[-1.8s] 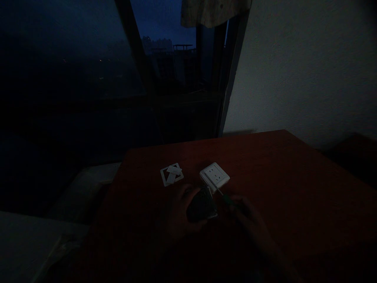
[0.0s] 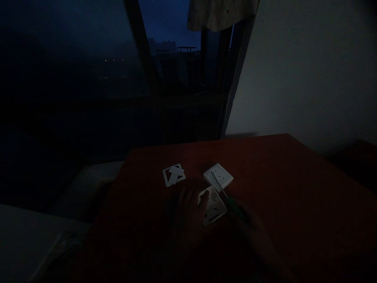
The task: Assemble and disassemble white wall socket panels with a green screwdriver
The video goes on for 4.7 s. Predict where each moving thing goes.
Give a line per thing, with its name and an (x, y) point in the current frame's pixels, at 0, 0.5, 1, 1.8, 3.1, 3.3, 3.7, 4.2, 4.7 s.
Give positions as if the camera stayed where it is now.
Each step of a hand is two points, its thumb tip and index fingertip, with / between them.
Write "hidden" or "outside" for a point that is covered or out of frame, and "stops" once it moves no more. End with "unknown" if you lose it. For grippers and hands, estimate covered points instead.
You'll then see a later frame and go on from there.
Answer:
green-handled screwdriver: (229, 201) (237, 198) (234, 199) (226, 203) (231, 201) (222, 201) (206, 198) (210, 197) (209, 198)
dark switch base plate: (180, 211) (181, 210) (181, 210) (192, 211) (196, 210) stops
off-white mounting box: (213, 206) (164, 182) (136, 167) (132, 168) stops
white switch rocker: (177, 171) (177, 171) (177, 171) (177, 171) (192, 184) (200, 200) (200, 205) (201, 208) (202, 210)
right hand: (232, 212)/(229, 199) (237, 208)/(236, 198) (236, 210)/(233, 199) (229, 216)/(226, 202) (232, 211)/(230, 199) (223, 210)/(221, 200) (205, 203)/(203, 200) (207, 206)/(205, 203) (206, 204)/(207, 204)

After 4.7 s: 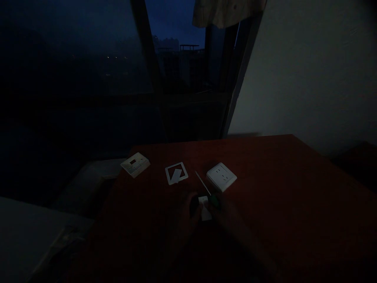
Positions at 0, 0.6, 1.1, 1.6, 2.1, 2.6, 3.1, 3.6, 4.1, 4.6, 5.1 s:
green-handled screwdriver: (211, 197) (208, 193) (206, 189) (207, 189) (206, 190) (202, 192) (201, 190) (201, 193) (212, 191) (212, 190) (214, 188)
dark switch base plate: (199, 210) (198, 206) (194, 203) (194, 204) stops
white switch rocker: (204, 208) (203, 205) (201, 201) stops
white switch rocker: (176, 176) (176, 176) (176, 175) (184, 183) (191, 202) stops
white square switch frame: (177, 173) (177, 173) (177, 173) (177, 173) (177, 173) (177, 173) (177, 173) (177, 173) (177, 173) (179, 173) (196, 192)
left hand: (199, 204)/(199, 194) (198, 201)/(198, 193) (179, 181)/(182, 168) (190, 194)/(188, 174) (197, 209)/(194, 188) (190, 200)/(189, 190) (191, 196)/(190, 192) (190, 200)/(190, 190) (184, 187)/(181, 180) (183, 181)/(181, 164) (196, 205)/(197, 178)
right hand: (208, 202)/(208, 203) (205, 198)/(207, 199) (203, 194)/(204, 194) (204, 194)/(205, 195) (200, 196)/(203, 193) (197, 198)/(202, 191) (197, 195)/(204, 195) (197, 199)/(202, 192) (206, 193)/(205, 191) (209, 194)/(206, 188) (210, 194)/(207, 194)

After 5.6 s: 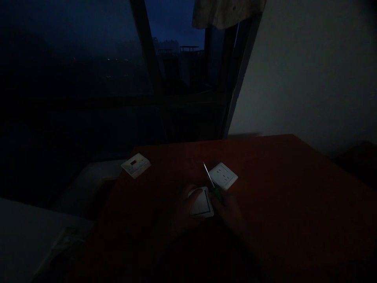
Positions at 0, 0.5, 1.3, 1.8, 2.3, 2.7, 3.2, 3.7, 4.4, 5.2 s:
green-handled screwdriver: (216, 189) (213, 191) (213, 191) (214, 191) (214, 191) (213, 192) (214, 191) (219, 195) (228, 201) (231, 227)
white switch rocker: (204, 202) (204, 201) (204, 200) (190, 191) (157, 185) (132, 190) (131, 191) (127, 193) stops
white switch rocker: (196, 204) (195, 204) (196, 202) (183, 194) (150, 189) (125, 195) (124, 196) (119, 198) stops
white square switch frame: (201, 202) (200, 202) (201, 201) (187, 193) (154, 186) (129, 193) (128, 193) (123, 195) stops
white five-hole wall socket: (223, 176) (223, 176) (223, 176) (223, 176) (223, 176) (223, 176) (223, 176) (215, 183) (201, 195) (197, 192)
white square socket frame: (223, 175) (223, 175) (223, 175) (223, 175) (223, 175) (223, 175) (223, 175) (215, 183) (202, 194) (198, 191)
left hand: (201, 220)/(203, 190) (198, 218)/(200, 189) (200, 219)/(200, 188) (187, 206)/(185, 179) (155, 193)/(149, 175) (132, 194)/(125, 178) (130, 197)/(129, 179) (181, 202)/(185, 185) (200, 208)/(198, 180) (200, 202)/(193, 176)

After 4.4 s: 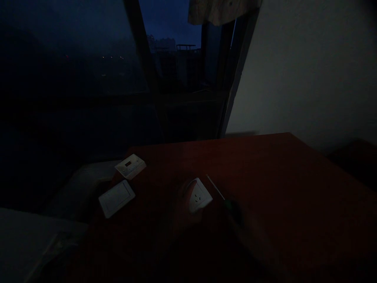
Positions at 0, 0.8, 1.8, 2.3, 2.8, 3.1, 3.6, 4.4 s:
green-handled screwdriver: (226, 201) (229, 228) (227, 229) (232, 224) (234, 223) (235, 224) (243, 217) (255, 203)
white five-hole wall socket: (199, 196) (195, 193) (194, 193) (200, 200) (199, 201) (199, 201) (199, 201) (212, 208)
white square socket frame: (200, 195) (195, 192) (194, 192) (202, 198) (174, 183) (177, 188) stops
left hand: (198, 209)/(196, 180) (198, 204)/(190, 177) (197, 203)/(191, 177) (204, 216)/(199, 182) (177, 190)/(173, 171) (178, 197)/(179, 176) (185, 198)/(190, 180) (211, 226)/(211, 194)
right hand: (229, 211)/(226, 201) (238, 243)/(232, 227) (234, 244)/(227, 228) (238, 235)/(232, 223) (241, 232)/(235, 217) (241, 233)/(235, 219) (251, 228)/(246, 216) (264, 198)/(260, 191)

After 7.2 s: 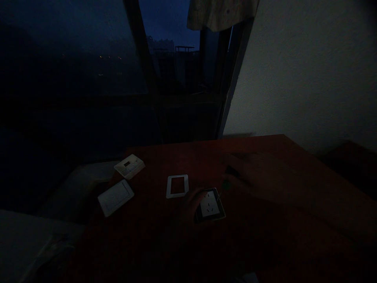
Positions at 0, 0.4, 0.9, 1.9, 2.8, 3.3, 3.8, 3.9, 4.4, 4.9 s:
left hand: (211, 223)/(209, 193) (212, 223)/(208, 192) (211, 222)/(208, 192) (211, 223)/(208, 192) (209, 221)/(203, 190) stops
right hand: (231, 177)/(224, 167) (232, 177)/(224, 168) (233, 178)/(222, 166) (230, 180)/(222, 169) (229, 175)/(222, 162) (228, 172)/(224, 161) (226, 172)/(224, 160) (229, 173)/(222, 161) (232, 185)/(216, 167) (229, 177)/(220, 163)

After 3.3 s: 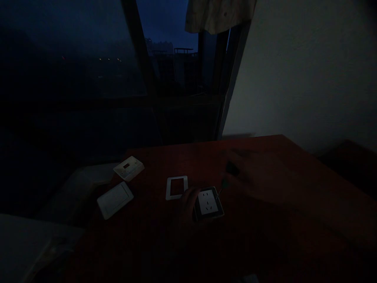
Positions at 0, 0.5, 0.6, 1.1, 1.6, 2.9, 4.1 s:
right hand: (228, 173)/(224, 162) (226, 172)/(224, 161) (229, 173)/(222, 161) (231, 186)/(216, 168) (229, 177)/(220, 164) unknown

